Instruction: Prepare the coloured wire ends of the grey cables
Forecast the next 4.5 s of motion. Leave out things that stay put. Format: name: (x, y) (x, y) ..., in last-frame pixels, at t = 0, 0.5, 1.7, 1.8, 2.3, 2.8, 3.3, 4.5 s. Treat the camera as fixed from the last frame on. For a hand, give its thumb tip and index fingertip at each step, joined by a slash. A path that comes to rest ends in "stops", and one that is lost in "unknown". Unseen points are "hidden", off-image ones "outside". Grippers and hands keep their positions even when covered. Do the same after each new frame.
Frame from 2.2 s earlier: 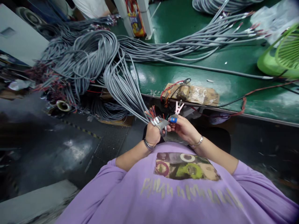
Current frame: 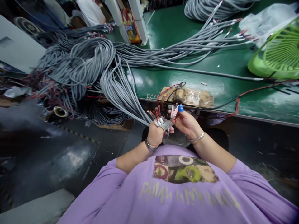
left hand: (172, 121)/(171, 126) (171, 125)/(169, 128) (172, 123)/(171, 126) (171, 123)/(170, 127) (170, 121)/(169, 125) (170, 122)/(169, 126) (168, 123)/(167, 127) (168, 125)/(166, 130)
right hand: (179, 102)/(173, 109) (184, 102)/(173, 110) (184, 100)/(172, 111) (185, 100)/(172, 110) (180, 105)/(173, 112) (179, 101)/(172, 109) (185, 106)/(173, 115) (179, 120)/(180, 119)

